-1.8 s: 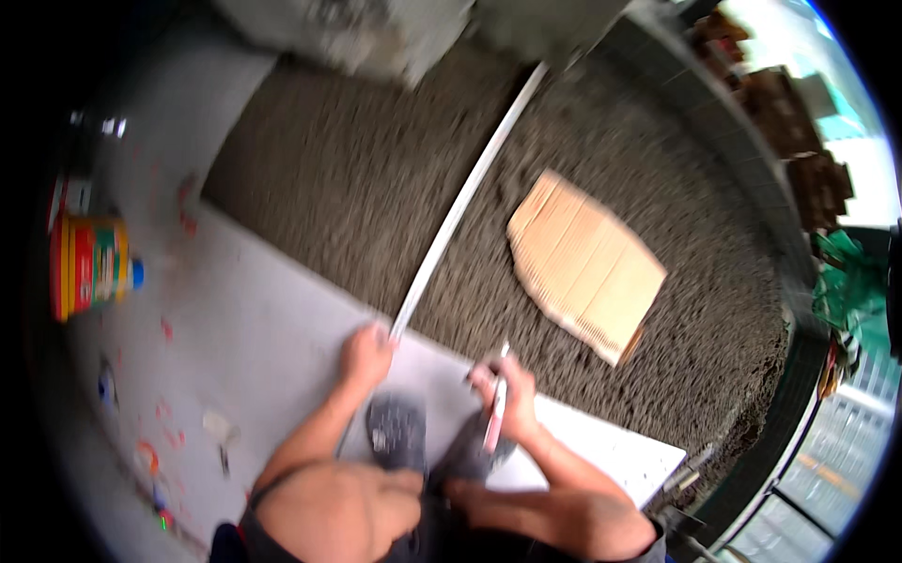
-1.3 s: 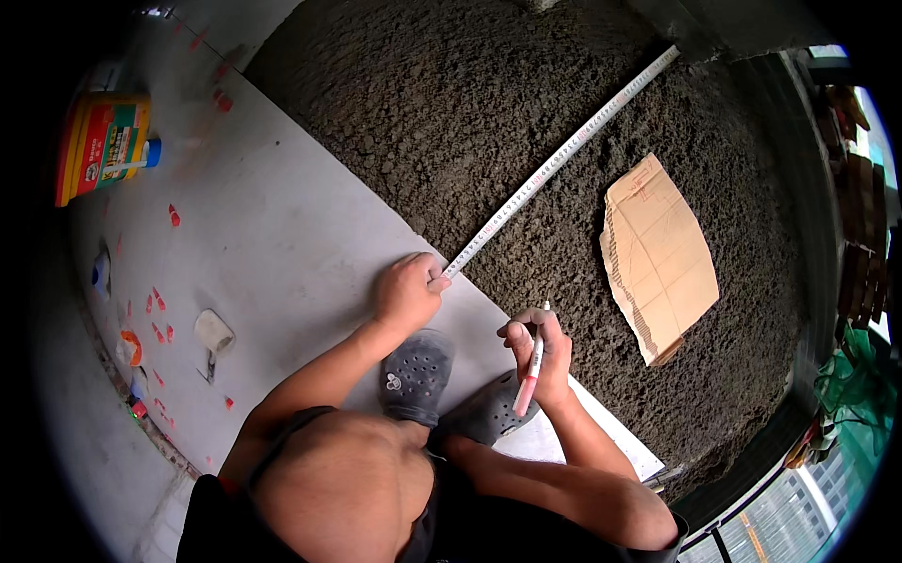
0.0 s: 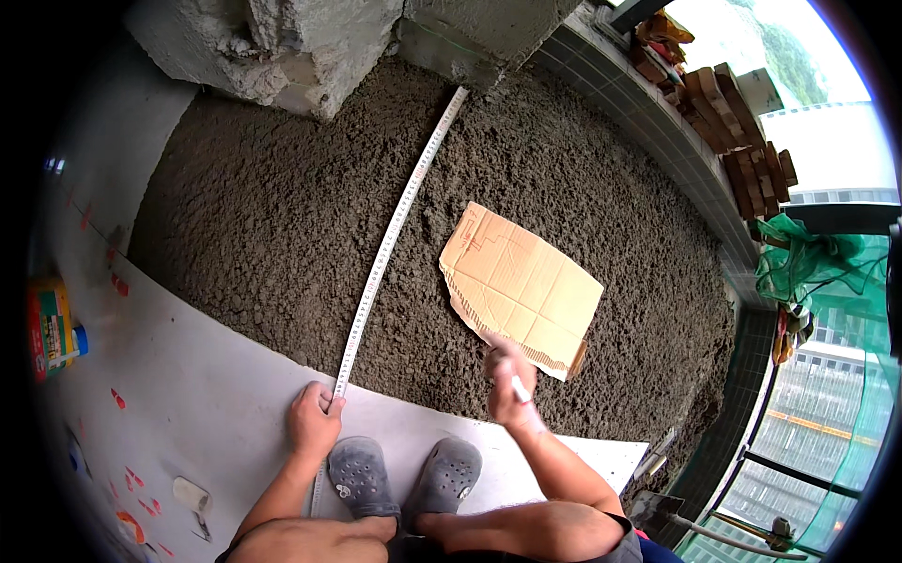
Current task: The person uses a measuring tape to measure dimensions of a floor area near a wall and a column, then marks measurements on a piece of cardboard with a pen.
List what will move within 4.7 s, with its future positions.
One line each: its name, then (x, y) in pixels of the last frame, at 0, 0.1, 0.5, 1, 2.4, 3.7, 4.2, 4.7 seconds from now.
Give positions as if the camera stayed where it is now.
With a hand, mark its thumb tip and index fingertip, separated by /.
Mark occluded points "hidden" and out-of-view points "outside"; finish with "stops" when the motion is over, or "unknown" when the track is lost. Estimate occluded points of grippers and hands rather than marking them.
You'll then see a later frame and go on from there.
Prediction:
white measuring tape: (382, 259) (377, 260) (382, 258) (367, 286) stops
brown cardboard piece: (521, 289) (521, 289) (514, 289) (495, 343) (450, 433) hidden (446, 436) (442, 434)
white and pink marker pen: (513, 380) (546, 364) (556, 259) (574, 311) (514, 443) (521, 437) stops
left hand: (341, 403)/(326, 403) (340, 406)/(320, 402) (350, 387)/(333, 385) (423, 380)/(414, 339) (412, 455)/(435, 427) unknown
right hand: (498, 360)/(489, 336) (529, 329)/(524, 308) (540, 246)/(553, 238) (538, 295)/(563, 292) (462, 420)/(474, 416) stops

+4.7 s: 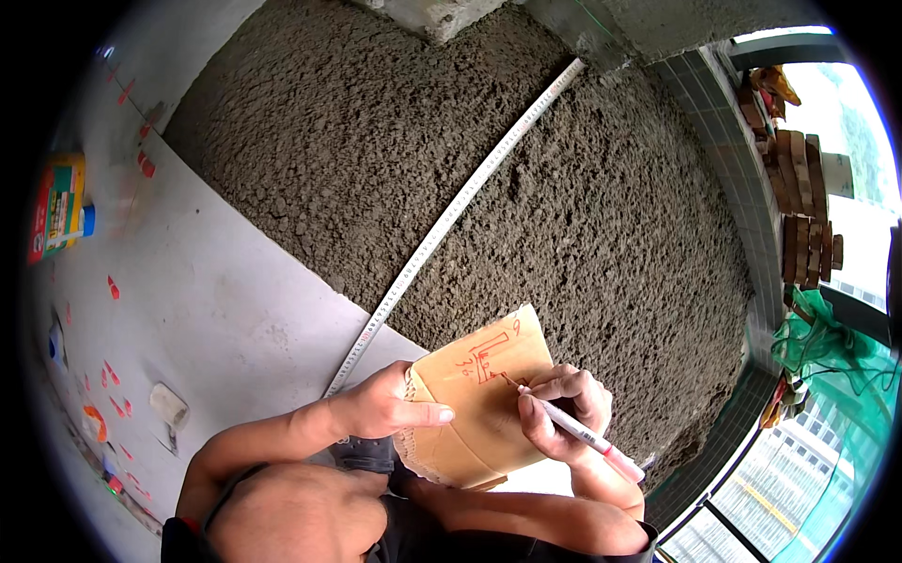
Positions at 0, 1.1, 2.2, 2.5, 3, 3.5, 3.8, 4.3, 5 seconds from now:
white measuring tape: (441, 227) (441, 227) (441, 227) (441, 227) (441, 227) (441, 227) (475, 184) (468, 186) (422, 157)
brown cardboard piece: (476, 403) (476, 404) (476, 400) (477, 365) (506, 327) (510, 333) (533, 309) (544, 304) (549, 305)
white and pink marker pen: (579, 429) (586, 433) (592, 425) (586, 386) (598, 345) (588, 336) (598, 321) (597, 305) (579, 333)
left hand: (452, 416)/(475, 386) (453, 418)/(477, 385) (449, 411)/(471, 375) (429, 370)/(448, 321) (432, 363)/(442, 351) (430, 358)/(430, 364) (400, 331)/(389, 340) (382, 320)/(356, 310) (336, 300)/(319, 301)
right hand: (522, 395)/(539, 393) (526, 391)/(549, 395) (540, 390)/(560, 390) (569, 335)/(573, 323) (580, 298)/(588, 295) (569, 295)/(577, 292) (589, 280)/(595, 280) (589, 273)/(603, 270) (567, 295)/(581, 289)

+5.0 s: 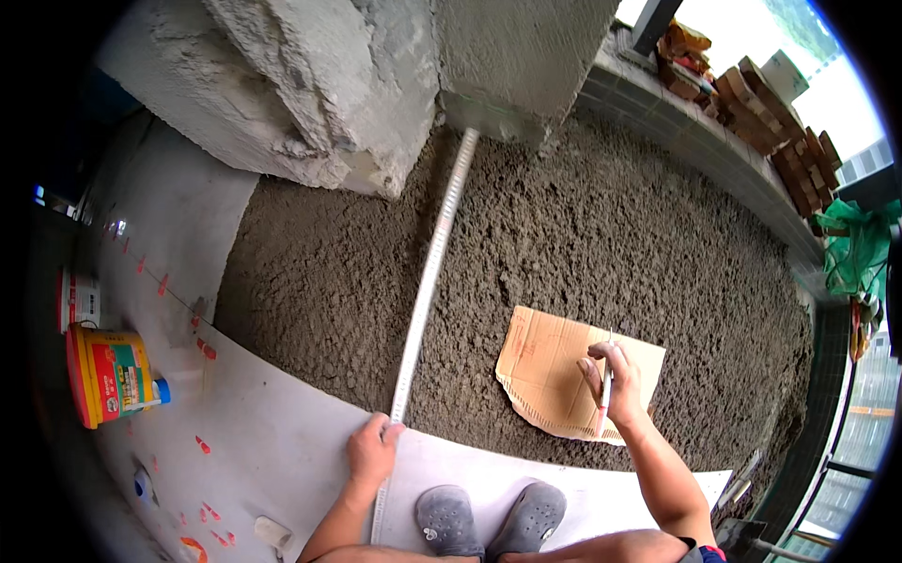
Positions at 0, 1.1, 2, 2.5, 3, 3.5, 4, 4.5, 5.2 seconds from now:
white measuring tape: (423, 298) (387, 284) (376, 313) (371, 317) (377, 295) (448, 304) (468, 312) (496, 315) (493, 314)
white and pink marker pen: (606, 390) (595, 405) (543, 478) (546, 481) (539, 482) (532, 480) (529, 481) (531, 469) (498, 464)
left hand: (400, 427)/(386, 431) (364, 400)/(351, 405) (364, 426)/(340, 421) (368, 426)/(348, 418) (365, 419)/(347, 420) (405, 451)/(390, 450) (416, 454)/(401, 453) (434, 456)/(418, 456) (453, 389)/(442, 399)
right hand: (584, 362)/(594, 352) (570, 377)/(578, 368) (513, 467)/(518, 458) (508, 469)/(514, 461) (504, 471)/(510, 462) (503, 462)/(508, 457) (501, 461)/(505, 454) (504, 451)/(510, 444) (477, 457)/(484, 439)

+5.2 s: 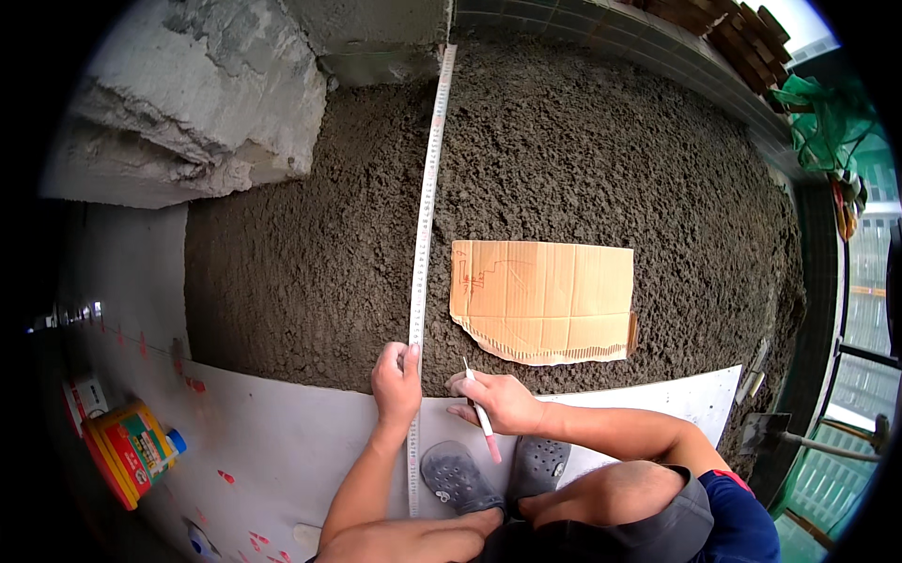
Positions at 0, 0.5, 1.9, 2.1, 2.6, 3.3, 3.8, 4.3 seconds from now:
white measuring tape: (421, 260) (435, 243) (436, 247) (435, 246) (435, 264) (442, 247) (650, 266) (689, 273)
brown cardboard piece: (543, 300) (543, 300) (593, 295) stops
white and pink marker pen: (481, 414) (496, 413) (636, 273) (639, 272) (637, 271) (637, 268) (713, 258) (759, 290)
left hand: (415, 347)/(409, 360) (429, 311)/(422, 320) (430, 314)/(421, 324) (441, 379)/(428, 385) (441, 406)/(430, 418) (446, 412)/(434, 421) (525, 396)/(511, 395) (523, 395)/(515, 394)
right hand: (458, 412)/(458, 391) (472, 406)/(470, 387) (621, 252)/(630, 245) (625, 252)/(634, 243) (621, 250)/(628, 245) (623, 244)/(630, 238) (689, 218)/(667, 204) (741, 230)/(722, 220)

